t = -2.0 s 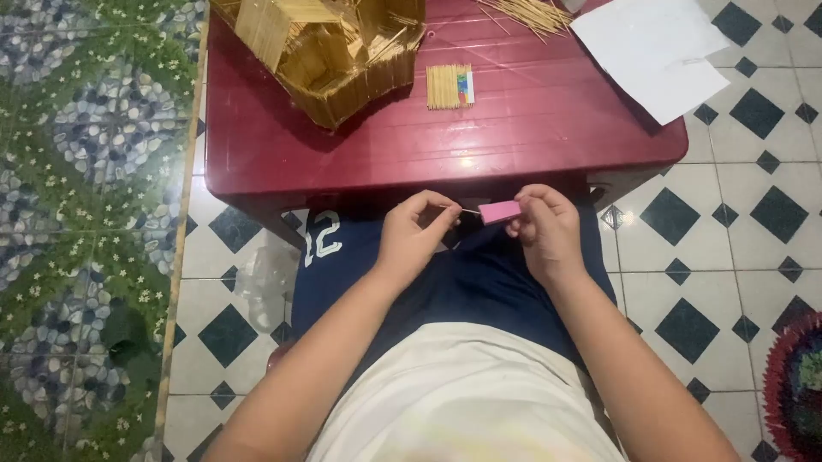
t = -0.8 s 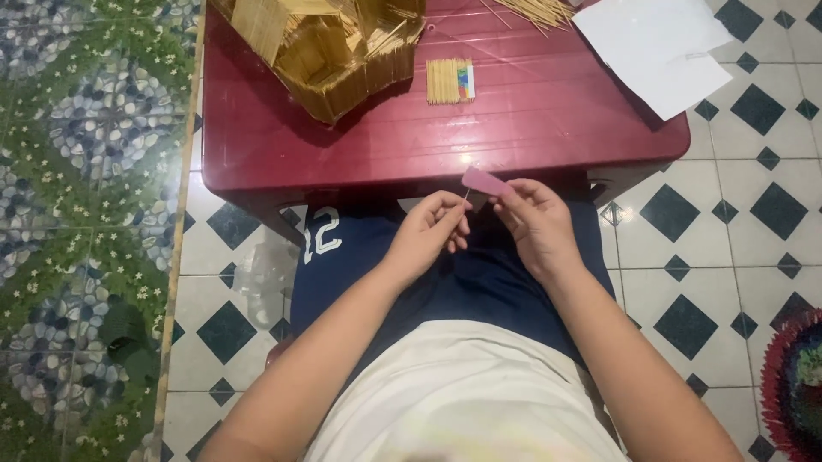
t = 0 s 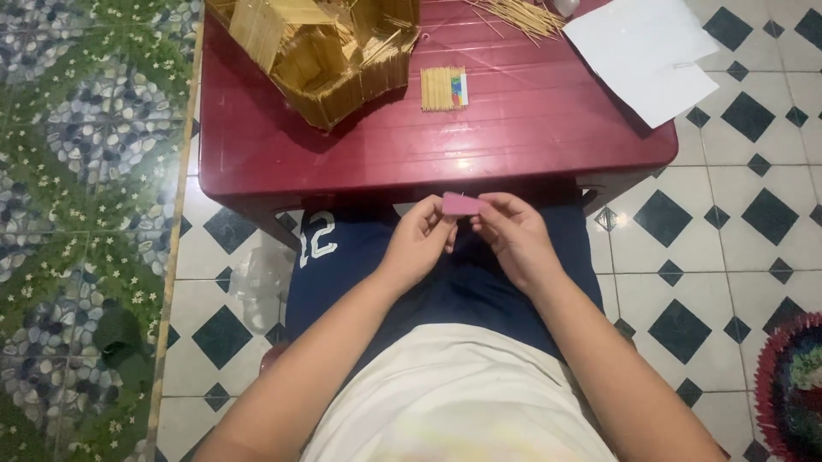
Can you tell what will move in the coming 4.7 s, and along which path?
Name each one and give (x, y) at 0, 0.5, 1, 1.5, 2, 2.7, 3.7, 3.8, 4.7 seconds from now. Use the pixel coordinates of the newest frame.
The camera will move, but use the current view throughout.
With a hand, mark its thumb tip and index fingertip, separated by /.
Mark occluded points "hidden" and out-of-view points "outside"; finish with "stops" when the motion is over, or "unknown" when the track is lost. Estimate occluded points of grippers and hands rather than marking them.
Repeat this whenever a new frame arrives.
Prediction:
pink sanding block: (464, 205) (473, 196) (482, 186) (462, 201) (458, 205) (476, 190) (491, 180) (456, 204) (455, 208)
right hand: (480, 207)/(480, 196) (490, 201)/(493, 192) (500, 195)/(502, 188) (479, 206)/(483, 198) (477, 209)/(481, 203) (494, 197)/(498, 191) (501, 193)/(506, 189) (471, 210)/(476, 204) (470, 212)/(476, 204)

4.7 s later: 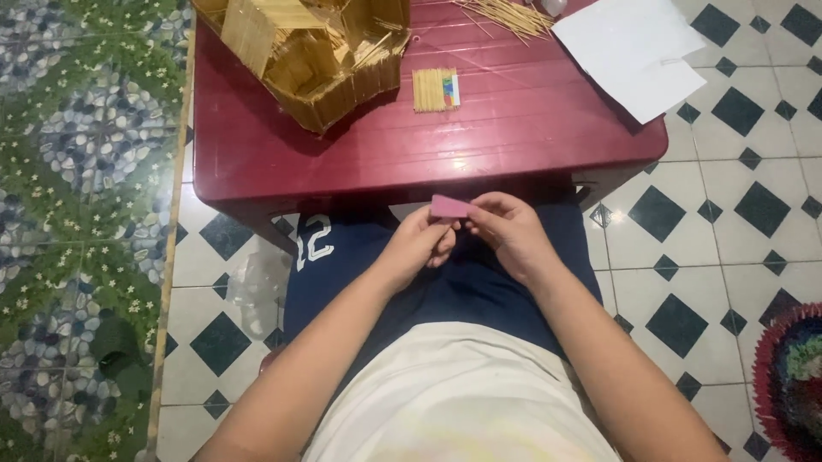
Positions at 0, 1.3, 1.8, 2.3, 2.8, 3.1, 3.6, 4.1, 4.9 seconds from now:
pink sanding block: (451, 208) (459, 202) (470, 189) (460, 197) (452, 207) (462, 193) (461, 204) (461, 200) (449, 214)
right hand: (466, 212)/(471, 203) (476, 207)/(476, 203) (489, 198)/(489, 196) (475, 204)/(478, 198) (470, 210)/(473, 208) (476, 207)/(483, 206) (477, 206)/(478, 206) (479, 205)/(482, 201) (464, 211)/(469, 205)

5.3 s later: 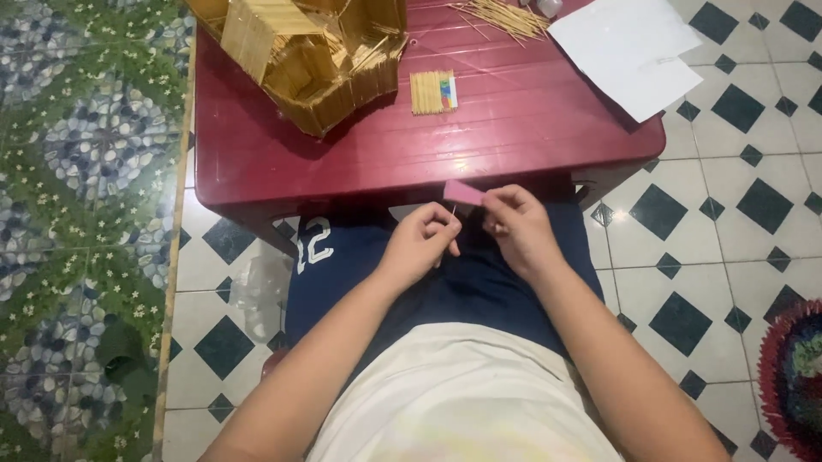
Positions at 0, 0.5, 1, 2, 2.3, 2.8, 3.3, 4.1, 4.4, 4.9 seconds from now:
pink sanding block: (464, 194) (449, 206) (449, 210) (508, 158) stops
wooden toothpick: (452, 214) hidden hidden (433, 238) (440, 239) (438, 234) (454, 157) (437, 79) stops
left hand: (457, 226)/(460, 226) (461, 228)/(464, 222) (461, 226)/(465, 222) (439, 218)/(452, 226) (442, 219)/(448, 225) (446, 214)/(455, 224) (422, 197)/(457, 215) (398, 163)/(420, 175) (427, 123)/(431, 102) (424, 125)/(433, 100)
right hand: (482, 199)/(486, 197) (465, 212)/(471, 209) (463, 213)/(468, 206) (478, 202)/(490, 183) (439, 254)/(440, 202) (443, 254)/(446, 201) (450, 186)/(458, 126) (444, 111)/(439, 59) stops

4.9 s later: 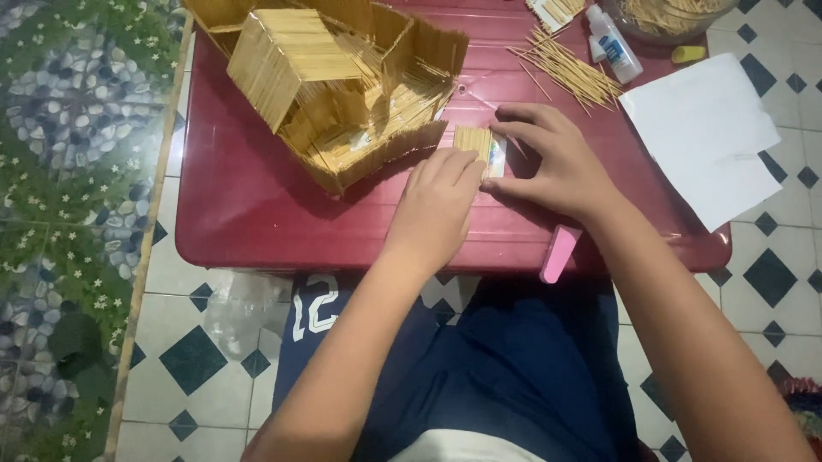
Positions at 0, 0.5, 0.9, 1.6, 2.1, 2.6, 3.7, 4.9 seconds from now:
left hand: (464, 196)/(481, 171) (462, 195)/(484, 170) (460, 192)/(485, 173) (458, 193)/(484, 175) (449, 196)/(481, 167) (451, 200)/(481, 166) (441, 199)/(477, 172) (475, 232)/(508, 216)
right hand: (485, 188)/(491, 127) (480, 187)/(487, 126) (483, 187)/(488, 126) (487, 182)/(485, 144) (490, 178)/(485, 147) (492, 177)/(489, 146) (565, 106)/(559, 107) (578, 234)/(578, 232)

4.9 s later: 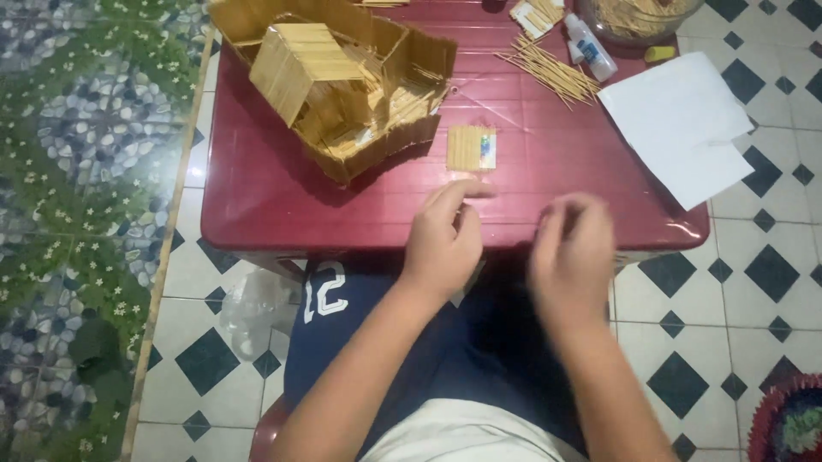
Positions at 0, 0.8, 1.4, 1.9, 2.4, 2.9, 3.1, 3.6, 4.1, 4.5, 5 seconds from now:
pink sanding block: hidden (551, 233) (528, 257) (472, 286) (474, 278) (466, 284) (481, 271) (485, 281) (473, 281) (479, 270) (465, 286)
wooden toothpick: hidden (485, 286) (461, 277) (463, 275) (465, 276) (467, 277) hidden hidden hidden hidden hidden
left hand: (468, 210)/(496, 193) (458, 289)/(471, 279) (467, 294)/(480, 284) (459, 291)/(475, 284) (462, 293)/(479, 288) (465, 294)/(483, 285) (462, 294)/(476, 297) (466, 303)/(484, 303) (466, 300)/(479, 301) (466, 299)/(483, 304) (463, 300)/(480, 281)
right hand: (560, 207)/(561, 206) (519, 264)/(545, 233) (533, 273)/(530, 271) (476, 294)/(481, 276) (485, 287)/(487, 268) (483, 284)/(478, 269) (501, 274)/(495, 262) (499, 275)/(493, 259) (488, 279)/(486, 271) (494, 271)/(494, 264) (476, 291)/(478, 277)

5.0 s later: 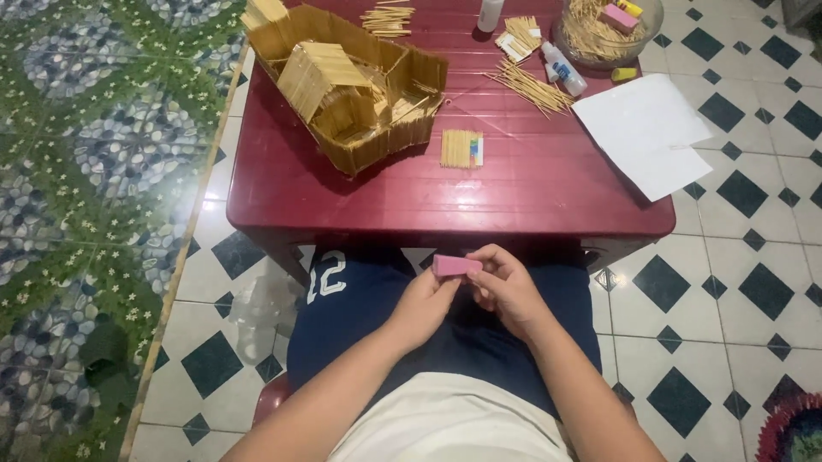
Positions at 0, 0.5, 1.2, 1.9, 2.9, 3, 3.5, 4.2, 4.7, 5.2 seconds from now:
pink sanding block: (456, 266) (463, 255) (452, 266) (471, 246) (459, 256) (462, 252) (453, 262) (476, 240) (466, 245) (459, 254)
left hand: (453, 274)/(469, 260) (452, 273)/(467, 271) stops
right hand: (466, 272)/(468, 261) (476, 263)/(481, 257) (465, 268)/(471, 262) (485, 253)/(489, 247) (475, 262)/(477, 251) (476, 257)/(478, 248) (466, 264)/(468, 259) (490, 248)/(493, 244) (479, 254)/(484, 249) (473, 263)/(477, 254)

